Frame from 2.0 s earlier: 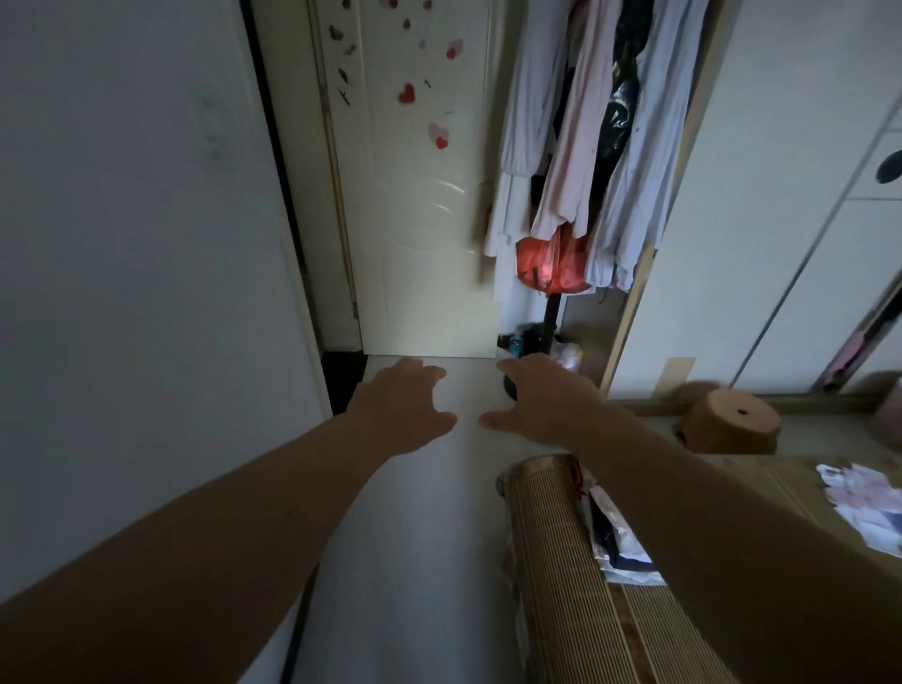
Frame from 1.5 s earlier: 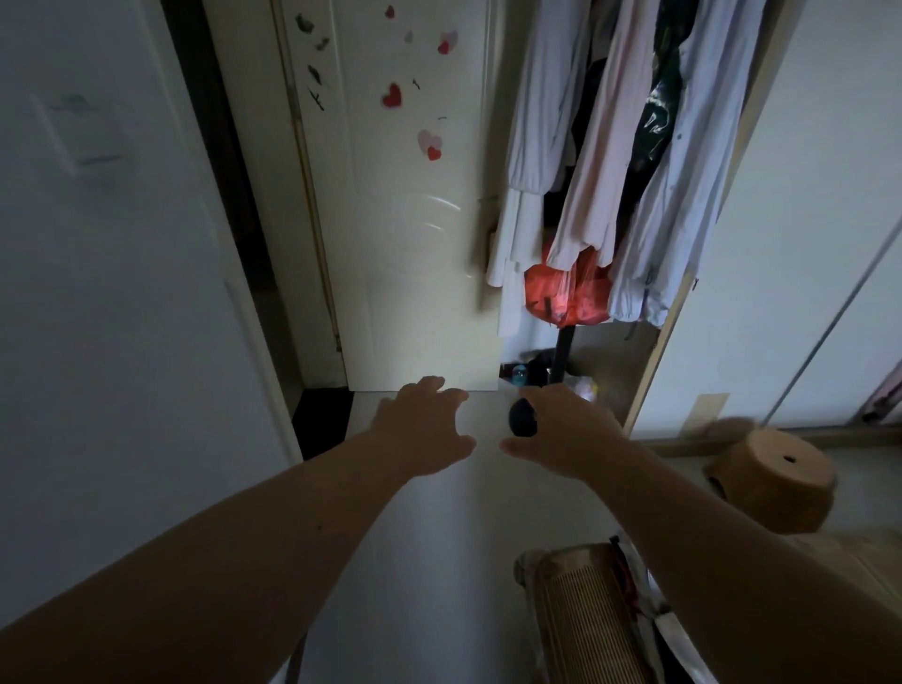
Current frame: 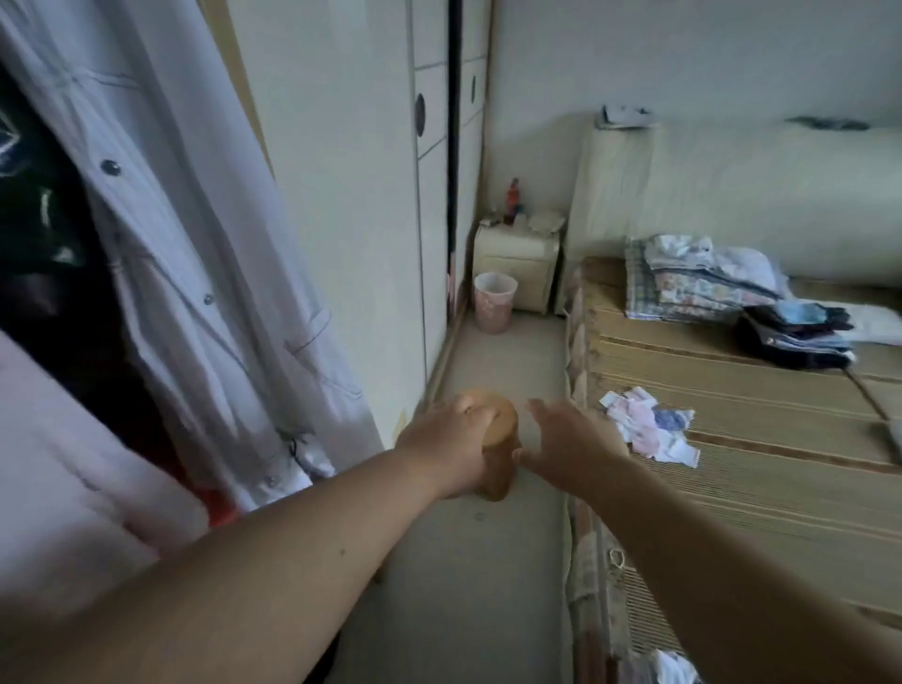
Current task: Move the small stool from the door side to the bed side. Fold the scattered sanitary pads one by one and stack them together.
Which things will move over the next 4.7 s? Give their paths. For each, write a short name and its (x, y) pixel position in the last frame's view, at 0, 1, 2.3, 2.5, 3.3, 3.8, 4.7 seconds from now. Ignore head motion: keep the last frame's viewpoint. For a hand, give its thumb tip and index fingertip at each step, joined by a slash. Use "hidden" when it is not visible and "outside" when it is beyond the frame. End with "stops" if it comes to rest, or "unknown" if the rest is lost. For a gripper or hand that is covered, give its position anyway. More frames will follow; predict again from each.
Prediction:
left hand: (496, 454)/(494, 409) (654, 284)/(660, 267) (772, 300)/(806, 292) (776, 298)/(813, 291) (721, 362)/(747, 364) (703, 411)/(729, 409) (619, 384)/(643, 381)
right hand: (512, 451)/(527, 409) (671, 295)/(689, 269) (779, 309)/(829, 291) (780, 306)/(831, 292) (726, 373)/(764, 375) (704, 419)/(737, 417) (623, 401)/(655, 400)

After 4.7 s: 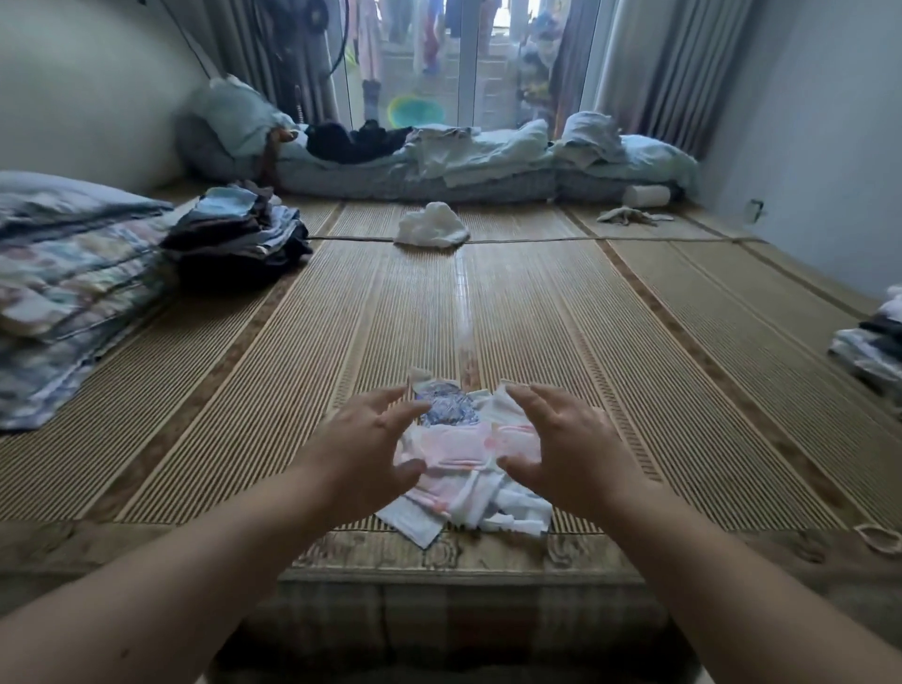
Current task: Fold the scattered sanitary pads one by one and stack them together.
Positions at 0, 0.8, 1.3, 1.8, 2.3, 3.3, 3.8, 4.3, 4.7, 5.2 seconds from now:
pink pad with white flaps: (476, 446) (456, 429) (505, 410) (486, 451) (481, 452) (476, 450) (482, 450) (485, 451) (487, 441) (469, 409)
left hand: (427, 458)/(432, 394) (426, 416)/(431, 426) (378, 395)/(391, 400) (369, 408)/(379, 404) (376, 418)/(381, 393) (467, 443)/(481, 412) (426, 446)/(402, 453) (438, 473)/(433, 432) (434, 435)/(428, 443) (467, 419)/(471, 420)
right hand: (497, 456)/(507, 379) (491, 432)/(492, 444) (566, 397)/(557, 391) (581, 452)/(572, 447) (552, 408)/(554, 403) (498, 449)/(482, 426) (540, 451)/(554, 460) (541, 453)/(553, 464) (546, 436)/(550, 445) (463, 416)/(462, 421)

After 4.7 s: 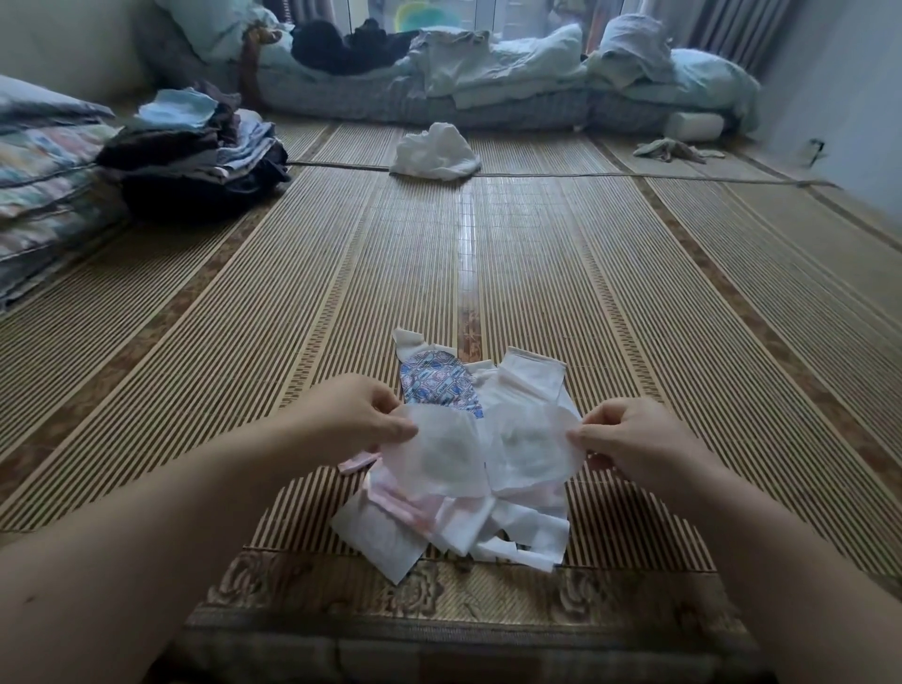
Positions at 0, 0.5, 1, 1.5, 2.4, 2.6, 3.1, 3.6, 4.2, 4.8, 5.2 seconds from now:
pink pad with white flaps: (483, 448) (454, 415) (480, 399) (638, 425) (623, 433) stops
pink pad with white flaps: (430, 513) (430, 513) (430, 513) (430, 486) (450, 451) (459, 394) (453, 375) (467, 395) (467, 372) (459, 422) (457, 413)
left hand: (416, 425)/(407, 435) (459, 411)/(464, 413) (456, 377)/(466, 386) (422, 457)/(426, 408) (441, 446)/(415, 433) (399, 403)/(384, 410) (364, 360)/(371, 375) (376, 354)/(384, 375) (377, 396)/(406, 368) (362, 422)/(396, 383) (348, 402)/(353, 383)
right hand: (563, 432)/(569, 445) (452, 411)/(449, 419) (480, 420)/(476, 414) (654, 426)/(684, 380) (462, 447)/(472, 457) (527, 377)/(512, 379) (590, 373)/(567, 357) (553, 384)/(566, 366) (574, 394)/(575, 370) (558, 418)/(557, 391) (577, 417)/(567, 401)

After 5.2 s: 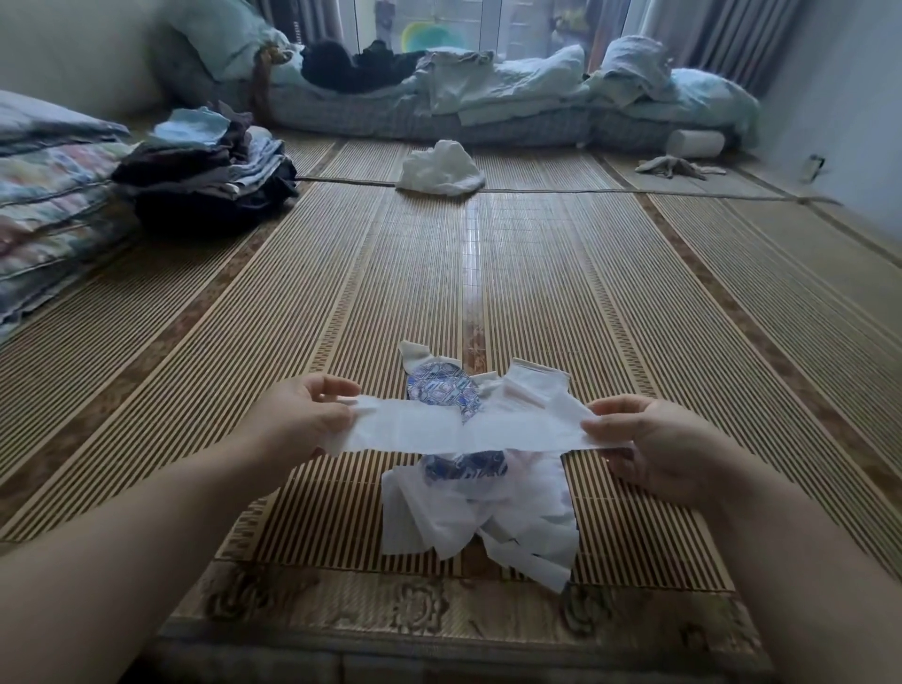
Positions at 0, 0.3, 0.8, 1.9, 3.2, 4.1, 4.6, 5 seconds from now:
pink pad with white flaps: (462, 429) (458, 435) (452, 462) (422, 467) (444, 428) (620, 379) (646, 435) (656, 440)
left hand: (355, 417)/(360, 398) (350, 427)/(354, 390) (343, 465)/(347, 416) (395, 410)/(395, 413) (422, 405)/(430, 427) (456, 426)/(469, 415) (447, 449)/(456, 438) (476, 529)/(478, 466)
right hand: (582, 434)/(571, 417) (587, 433)/(570, 392) (606, 434)/(610, 421) (468, 438)/(460, 414) (492, 387)/(491, 410) (640, 388)/(632, 377) (663, 430)/(680, 411) (547, 439)/(544, 409)

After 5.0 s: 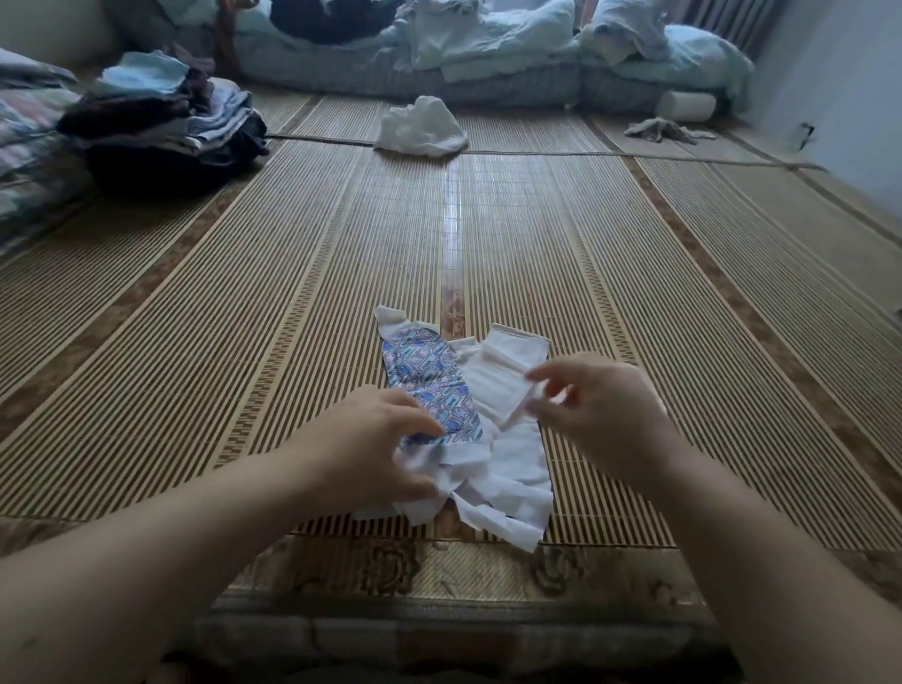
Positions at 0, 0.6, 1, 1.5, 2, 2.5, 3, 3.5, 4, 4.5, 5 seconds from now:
blue patterned pad: (430, 385) (439, 414) (446, 345) (431, 367) (461, 408) (479, 381) (412, 397) (402, 400) (398, 414) stops
left hand: (448, 492)/(453, 430) (447, 490)/(467, 356) (421, 300)/(442, 293) (316, 355)/(345, 354) (397, 441)/(414, 407) (371, 416)/(375, 418) (270, 395)/(268, 414) (247, 368)/(240, 388) (304, 359)/(307, 357) (398, 359)/(401, 379) (353, 418)/(334, 406)
right hand: (522, 401)/(521, 372) (463, 372)/(461, 387) (438, 384)/(446, 355) (529, 375)/(527, 369) (537, 364)/(530, 358) (573, 334)/(553, 336) (565, 373)/(565, 385) (562, 355)/(569, 370) (439, 373)/(439, 386) (477, 384)/(445, 363) (474, 409)/(500, 402)

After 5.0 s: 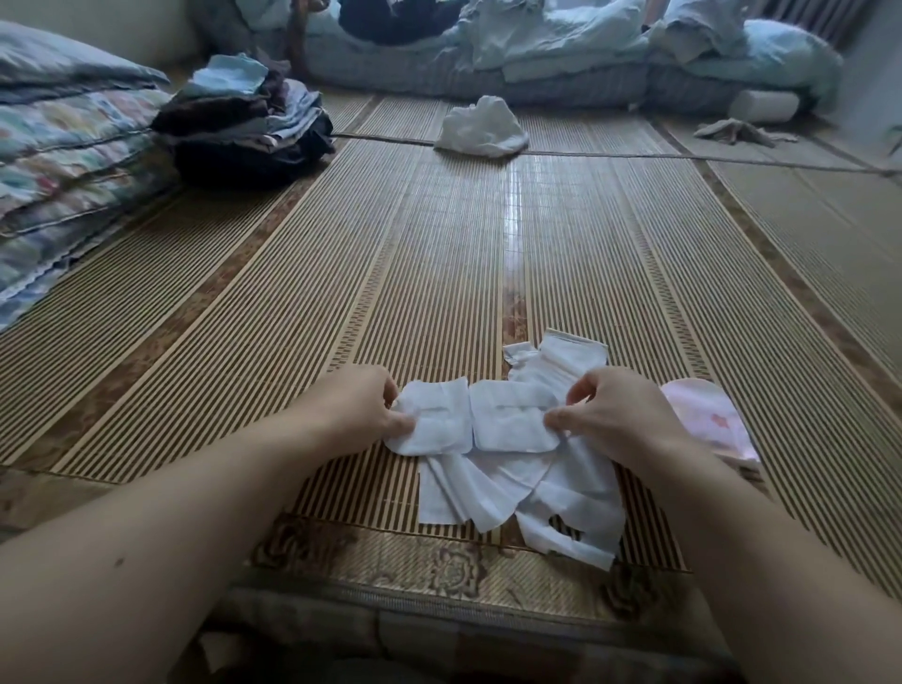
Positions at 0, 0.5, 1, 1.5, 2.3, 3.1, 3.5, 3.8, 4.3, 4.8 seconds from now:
blue patterned pad: (471, 416) (480, 404) (493, 398) (501, 380) (713, 416) (719, 418) (719, 418) (719, 418) (719, 418) hidden
white pad with gray squares: (493, 481) (493, 481) (493, 481) (493, 481) (493, 481) (516, 429) (502, 431) (509, 424) (513, 421) (494, 384)
left hand: (418, 416)/(398, 403) (412, 380)/(412, 387) (493, 381)/(499, 390) (494, 364)/(507, 379) (503, 436)/(502, 417) (453, 432)/(455, 420) (444, 406)/(438, 411) (479, 449)/(455, 401) (483, 431)/(481, 417) (411, 346)/(399, 363)
right hand: (540, 416)/(567, 411) (553, 378)/(558, 393) (485, 376)/(480, 370) (479, 426)/(492, 382) (753, 425)/(750, 412) (549, 433)/(524, 398) (514, 440)/(517, 435) (486, 467)/(481, 464) (497, 450)/(499, 370) (590, 406)/(595, 411)

